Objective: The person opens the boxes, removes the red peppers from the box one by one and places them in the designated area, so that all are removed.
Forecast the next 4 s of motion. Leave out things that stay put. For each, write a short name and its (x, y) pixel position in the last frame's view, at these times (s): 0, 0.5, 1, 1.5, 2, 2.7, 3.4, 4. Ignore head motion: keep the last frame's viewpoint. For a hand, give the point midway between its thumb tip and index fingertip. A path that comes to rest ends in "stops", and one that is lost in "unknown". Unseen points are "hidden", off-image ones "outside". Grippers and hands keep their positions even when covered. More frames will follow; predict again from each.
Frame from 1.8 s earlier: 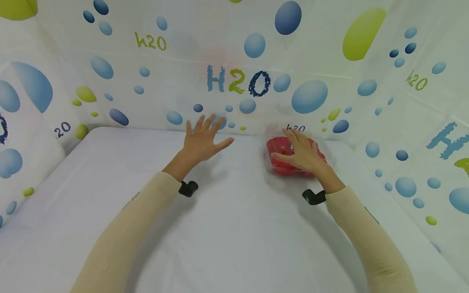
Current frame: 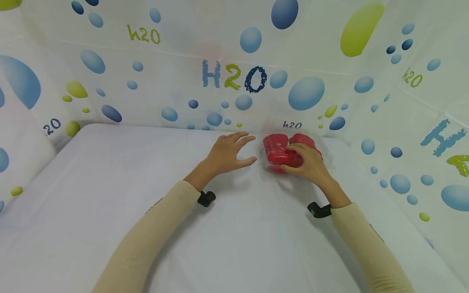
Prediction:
left hand: (249, 148) (257, 153) (262, 155) (266, 156) stops
right hand: (279, 158) (278, 158) (279, 159) (279, 159) (279, 159) (281, 158) (283, 158) (290, 159)

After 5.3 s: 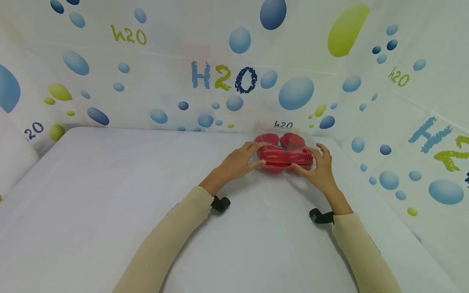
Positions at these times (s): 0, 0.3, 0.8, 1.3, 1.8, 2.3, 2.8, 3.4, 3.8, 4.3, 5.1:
right hand: (294, 158) (295, 158) (297, 157) (299, 157) (301, 157) (304, 157) stops

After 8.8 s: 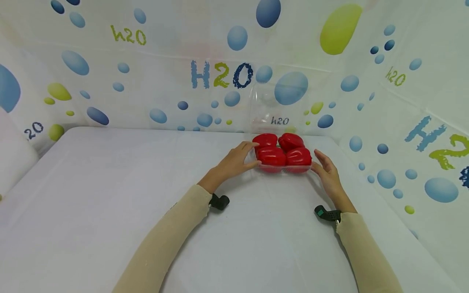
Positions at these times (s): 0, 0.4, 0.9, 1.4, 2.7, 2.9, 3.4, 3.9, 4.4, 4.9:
left hand: (254, 155) (256, 155) (259, 154) (263, 153) (272, 154) stops

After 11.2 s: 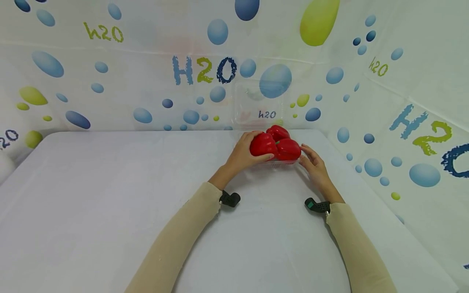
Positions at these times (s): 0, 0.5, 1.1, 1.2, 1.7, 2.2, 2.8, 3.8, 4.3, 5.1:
red bell pepper: (262, 146) (263, 144) (265, 144) (264, 143) (260, 142) (257, 142) (253, 142) (242, 140) (235, 139) (227, 140)
left hand: (261, 144) (262, 143) (264, 142) (264, 142) (260, 140) (257, 140) (252, 140) (242, 138) (235, 137) (226, 138)

